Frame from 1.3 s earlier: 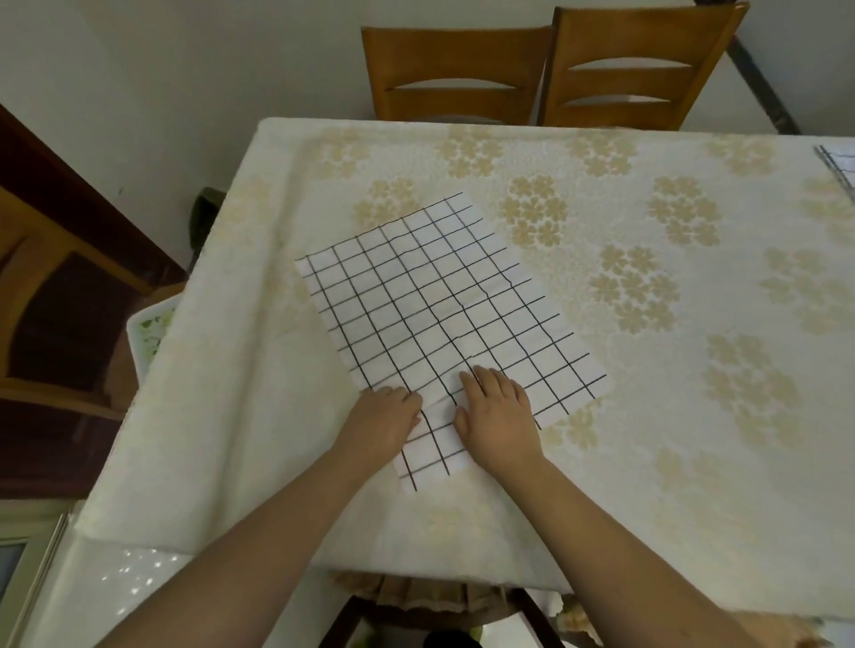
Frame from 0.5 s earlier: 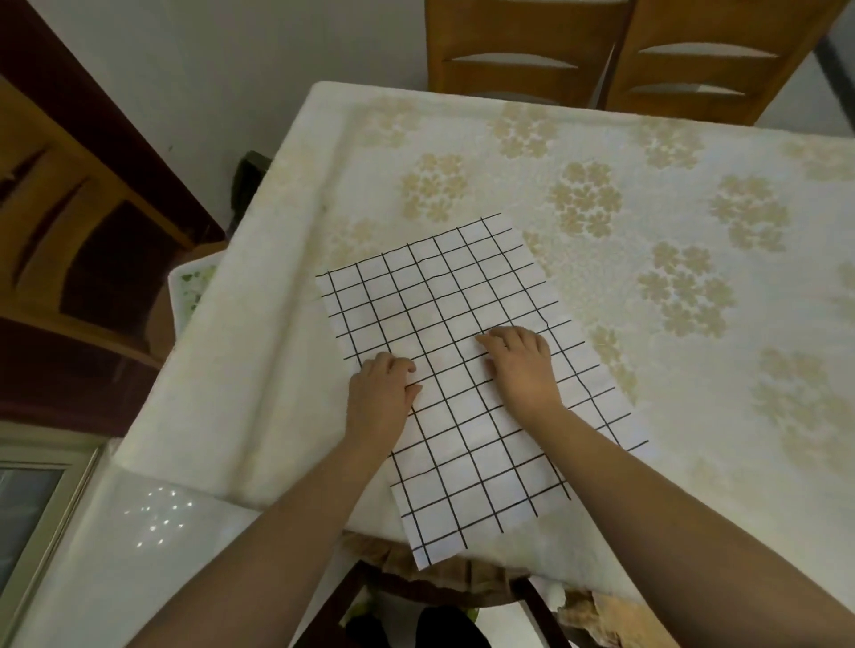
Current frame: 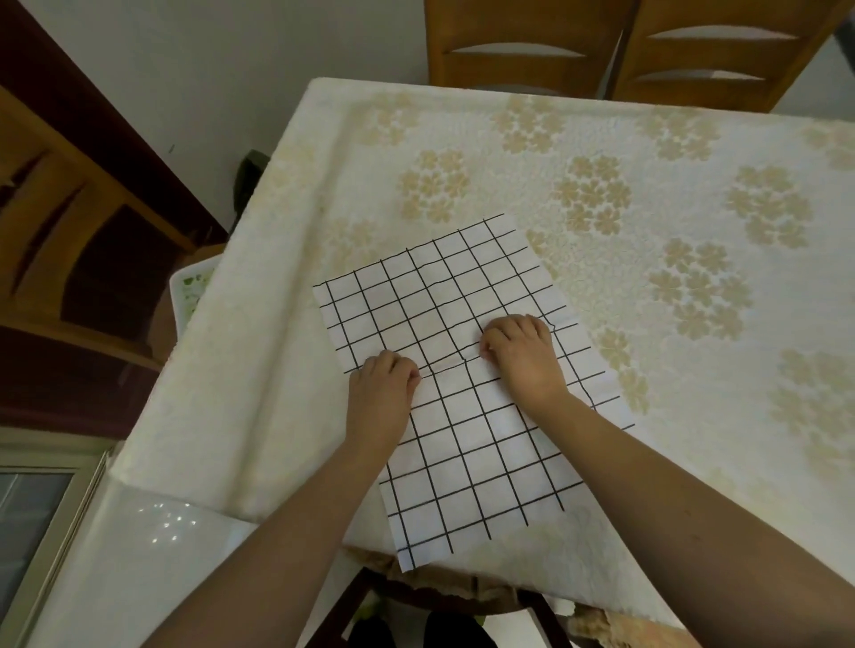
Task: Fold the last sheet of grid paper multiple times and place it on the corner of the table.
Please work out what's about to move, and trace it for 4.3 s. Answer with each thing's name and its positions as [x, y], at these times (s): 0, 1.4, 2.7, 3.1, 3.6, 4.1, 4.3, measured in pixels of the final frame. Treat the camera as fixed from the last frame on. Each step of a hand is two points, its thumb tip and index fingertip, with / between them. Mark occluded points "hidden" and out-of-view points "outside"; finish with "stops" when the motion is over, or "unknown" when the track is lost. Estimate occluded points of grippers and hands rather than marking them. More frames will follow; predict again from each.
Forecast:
white grid-patterned paper sheet: [464, 371] [446, 377] [440, 449] [433, 447] [429, 454] [422, 460] [417, 460]
left hand: [412, 380]/[410, 381] [320, 410]/[331, 406] [320, 480]/[328, 456] [294, 464]/[321, 442] [323, 471]/[325, 469] [368, 511]/[359, 520] [336, 482]/[341, 481]
right hand: [491, 349]/[487, 352] [558, 489]/[538, 458] [415, 519]/[433, 477] [423, 502]/[436, 473] [477, 412]/[478, 387] [467, 380]/[487, 400] [468, 382]/[498, 403]

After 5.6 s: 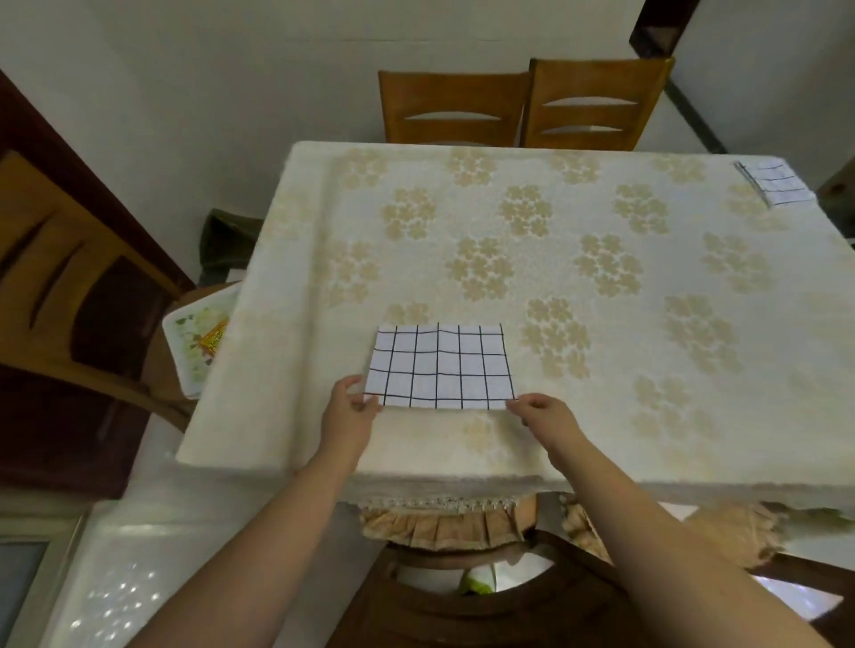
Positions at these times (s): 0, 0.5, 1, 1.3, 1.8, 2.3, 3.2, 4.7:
white grid-patterned paper sheet: [440, 367] [438, 393] [438, 393] [439, 394] [442, 401] [446, 405] [456, 405] [468, 404]
left hand: [376, 399]/[363, 379] [372, 427]/[364, 430] [368, 436]/[368, 436] [366, 428]/[367, 440] [377, 447]/[371, 463] [422, 366]/[423, 356] [433, 349]/[432, 352] [417, 400]/[412, 406]
right hand: [506, 400]/[512, 412] [503, 432]/[507, 431] [462, 436]/[465, 414] [426, 454]/[434, 415] [473, 456]/[480, 425] [459, 463]/[458, 465] [480, 439]/[476, 451] [506, 436]/[503, 448]

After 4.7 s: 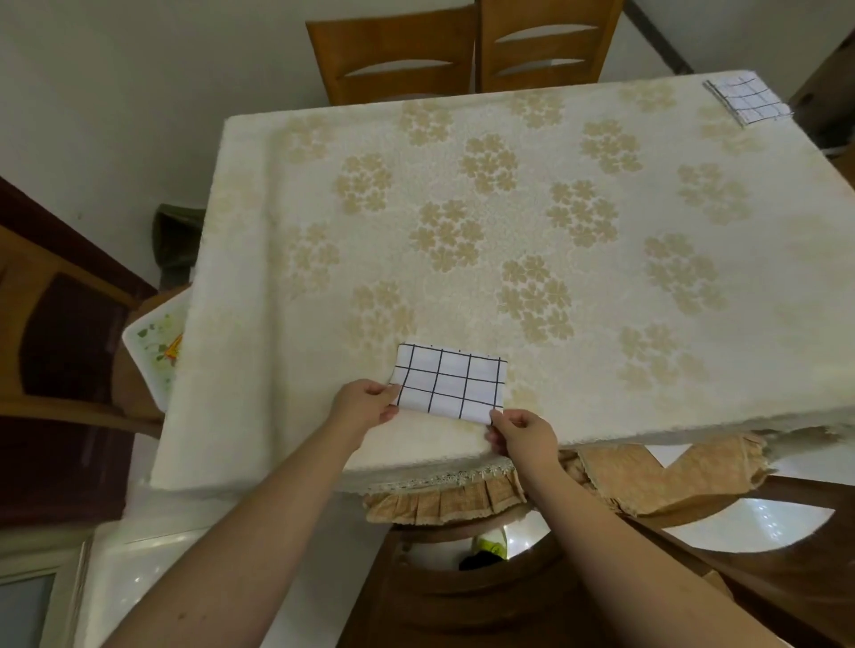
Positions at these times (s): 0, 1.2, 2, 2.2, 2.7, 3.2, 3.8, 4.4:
white grid-patterned paper sheet: [450, 383] [429, 387] [446, 489] [477, 529] outside outside outside outside
left hand: [397, 387]/[392, 394] [384, 404]/[384, 387] [383, 465]/[388, 457] [413, 485]/[424, 485] outside outside outside outside
right hand: [493, 411]/[492, 424] [478, 423]/[479, 410] [509, 494]/[495, 505] [554, 542]/[535, 546] outside outside outside outside

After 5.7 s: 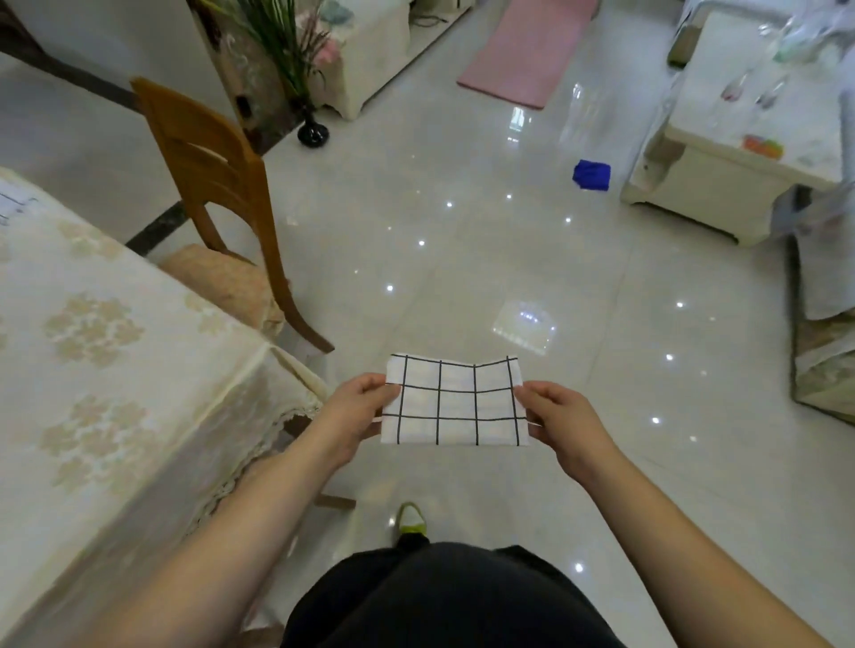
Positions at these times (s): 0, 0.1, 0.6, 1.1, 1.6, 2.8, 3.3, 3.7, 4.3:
white grid-patterned paper sheet: [456, 401] [449, 373] [444, 257] [419, 179] [344, 117] [222, 36] [130, 32] [72, 40] [16, 79]
left hand: [400, 385]/[403, 385] [396, 362]/[397, 362] [403, 254]/[400, 254] [381, 185]/[380, 186] [309, 122]/[308, 127] [193, 29]/[197, 43] [100, 32]/[104, 44] [52, 46]/[61, 57] [14, 84]/[22, 92]
right hand: [517, 391]/[513, 392] [509, 361]/[504, 363] [492, 239]/[491, 242] [458, 154]/[457, 160] [376, 93]/[377, 99] [237, 22]/[239, 26] [140, 11]/[141, 16] [73, 22]/[73, 23] outside/[0, 68]

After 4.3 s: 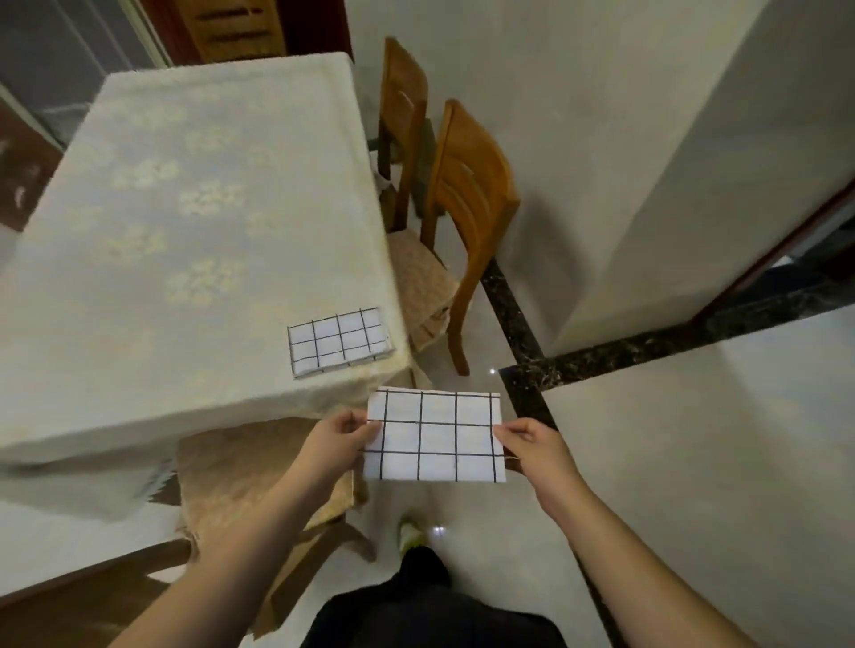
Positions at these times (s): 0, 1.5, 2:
white grid-patterned paper sheet: [436, 436] [338, 339] [336, 336]
left hand: [379, 424]/[378, 429] [286, 336]/[278, 338] [332, 344]/[323, 324]
right hand: [495, 430]/[496, 430] [375, 317]/[383, 319] [338, 338]/[339, 322]

